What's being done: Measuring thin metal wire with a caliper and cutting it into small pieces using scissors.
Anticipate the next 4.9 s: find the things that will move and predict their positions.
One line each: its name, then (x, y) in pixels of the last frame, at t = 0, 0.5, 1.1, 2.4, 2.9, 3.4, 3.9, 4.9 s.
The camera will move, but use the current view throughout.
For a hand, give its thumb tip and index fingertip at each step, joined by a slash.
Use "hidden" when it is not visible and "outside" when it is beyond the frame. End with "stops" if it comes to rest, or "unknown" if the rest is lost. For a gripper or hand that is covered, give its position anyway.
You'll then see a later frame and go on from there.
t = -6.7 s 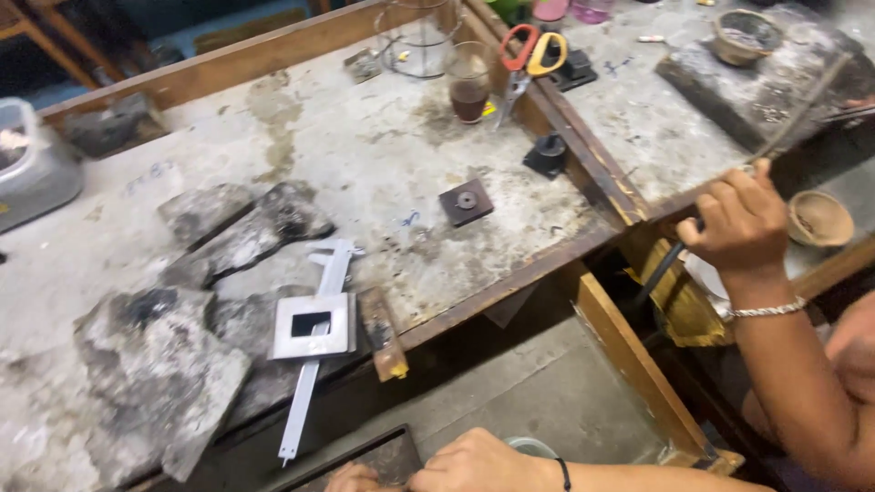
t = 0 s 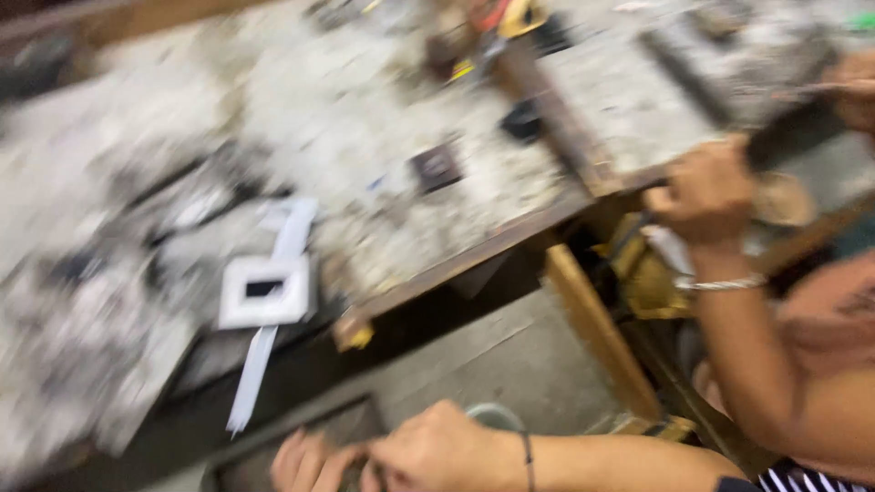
left hand: (369, 459)/(366, 451) (347, 478)/(339, 471) (349, 480)/(347, 479) (350, 491)/outside (352, 491)/(347, 490) outside outside/(343, 490) outside/(267, 474)
right hand: (459, 398)/(448, 389) (370, 457)/(352, 463) (377, 477)/(399, 481) (378, 489)/(354, 485) (377, 488)/(349, 486) (411, 408)/(397, 424) (567, 223)/(567, 246) (543, 244)/(520, 292)

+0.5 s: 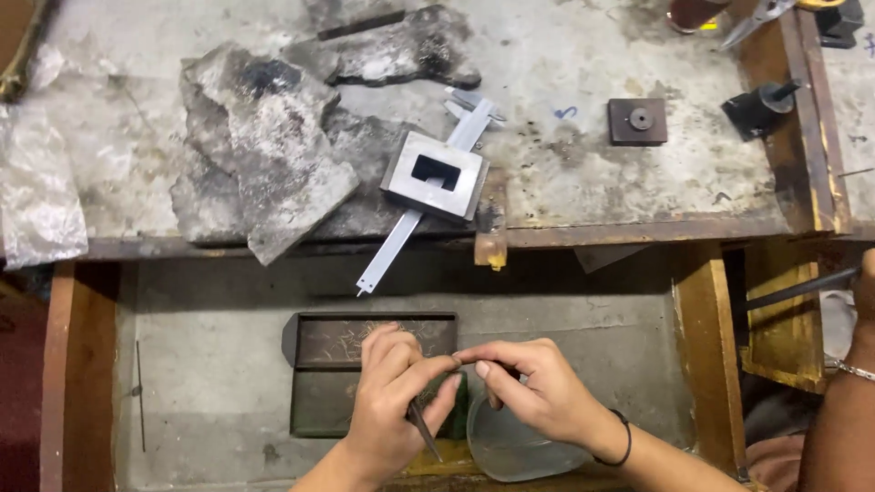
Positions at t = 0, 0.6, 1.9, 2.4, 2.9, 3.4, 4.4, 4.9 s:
scissors with red and yellow handles and short dark blades: (417, 418) (431, 425) (432, 425) (429, 427) (404, 425) (391, 411) (369, 385) (404, 395)
left hand: (456, 372)/(453, 362) (458, 375)/(458, 373) (457, 385)/(450, 384) (458, 385)/(452, 382) (449, 382)/(443, 380) (445, 385)/(437, 379) (320, 342)/(385, 331) (368, 354)/(406, 337)
right hand: (480, 365)/(456, 361) (473, 384)/(492, 399) (471, 394)/(451, 380) (472, 393)/(448, 379) (559, 345)/(529, 351) (825, 242)/(807, 268) (809, 252)/(726, 290) (439, 440)/(438, 382)

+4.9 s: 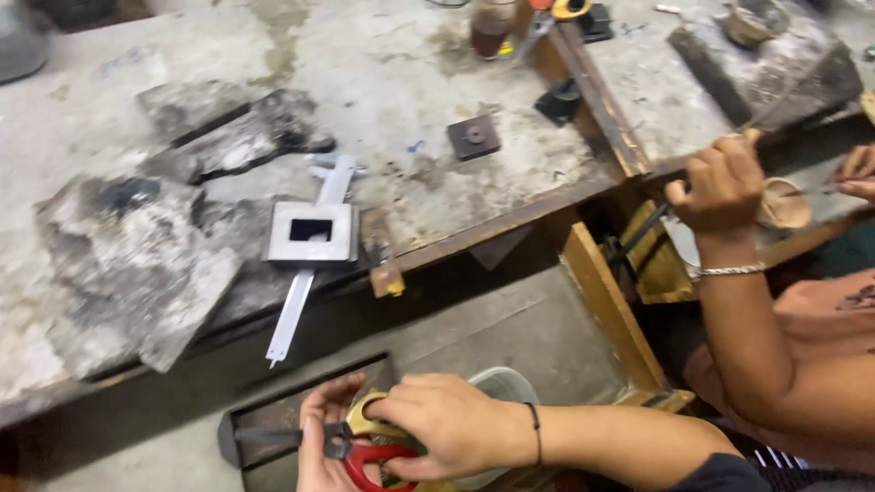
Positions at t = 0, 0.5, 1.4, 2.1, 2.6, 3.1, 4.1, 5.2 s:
scissors with red and yellow handles and short dark blades: (349, 443) (428, 346) (440, 322) stops
left hand: (304, 419)/(339, 388) (321, 436)/(320, 430) (388, 490)/(344, 490) outside/(357, 448) outside/(365, 480) outside (362, 488)/outside (330, 459)/(327, 467)
right hand: (389, 469)/(373, 417) (439, 358)/(440, 337) (437, 321)/(466, 319) (452, 327)/(448, 313) (445, 330)/(447, 313) (454, 333)/(446, 315) (466, 327)/(456, 313) (468, 326)/(454, 318)

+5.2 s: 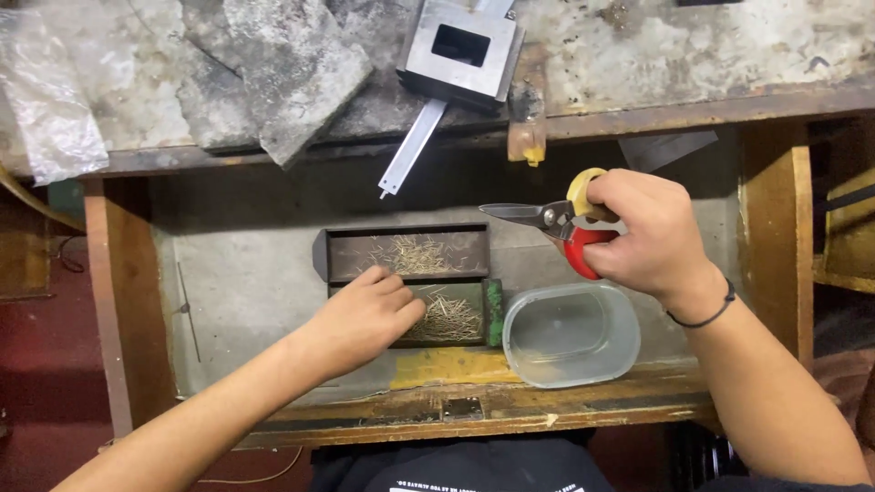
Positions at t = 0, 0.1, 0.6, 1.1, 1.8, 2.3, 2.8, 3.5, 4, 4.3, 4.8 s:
scissors with red and yellow handles and short dark blades: (566, 221) (570, 218) (568, 212) (591, 201) (640, 279) (725, 275) (755, 290) (739, 430) (798, 435) (740, 308) (690, 282)
clear plastic container: (570, 333) (570, 333) (570, 333) (573, 337) (591, 329) (635, 301) (611, 266) (598, 320) (649, 306) (618, 315) (600, 311)
left hand: (408, 308)/(404, 314) (407, 307)/(400, 314) (541, 358)/(540, 359) (610, 394)/(551, 397) (610, 384)/(604, 357) (519, 263)/(549, 249) (502, 250)/(541, 230) (504, 229)/(576, 262) (510, 233)/(556, 251) (487, 259)/(518, 285) (486, 268)/(516, 295)
right hand: (597, 230)/(589, 214) (595, 227)/(591, 211) (599, 218)/(598, 208) (620, 213)/(630, 209) (634, 304)/(653, 308) (730, 302)/(753, 309) (668, 300)/(721, 270) (640, 408)/(712, 391) (691, 421)/(790, 403) (681, 318)/(704, 315) (640, 309)/(683, 307)

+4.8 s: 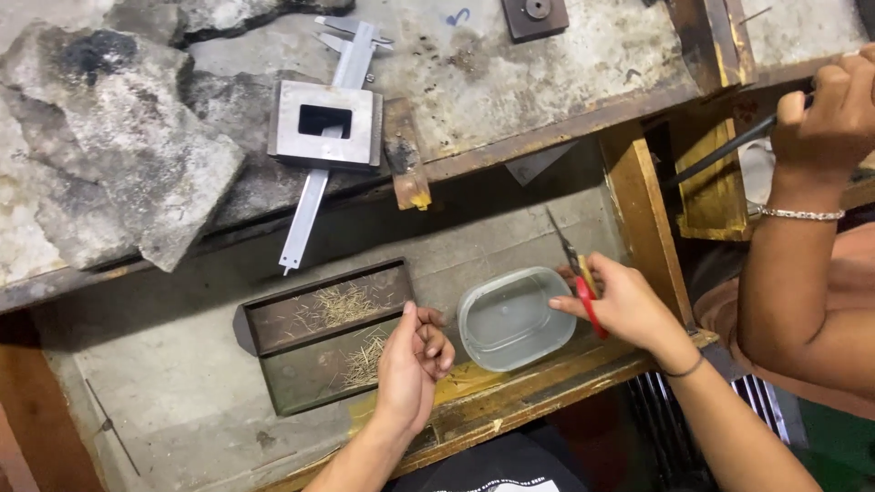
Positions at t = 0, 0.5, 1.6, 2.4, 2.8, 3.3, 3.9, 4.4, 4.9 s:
scissors with red and yellow handles and short dark blades: (580, 277) (658, 275) (609, 265) (525, 301) (568, 225) (524, 296) (466, 276) stops
clear plastic container: (517, 318) (559, 295) (540, 309) (528, 317) (542, 257) (526, 223) stops
left hand: (409, 308)/(442, 324) (424, 303)/(454, 305) (369, 327)/(405, 335) (382, 358)/(395, 322) (374, 356)/(376, 314) (341, 357)/(344, 315) (356, 354)/(364, 317) (358, 360)/(351, 305) (363, 366)/(355, 307)
right hand: (550, 307)/(583, 296) (610, 278)/(621, 265) (589, 286)/(609, 287) (567, 293)/(544, 281) (598, 223)/(587, 220) (528, 320)/(538, 293) (393, 393)/(384, 332) (348, 392)/(337, 355) (349, 389)/(343, 356)

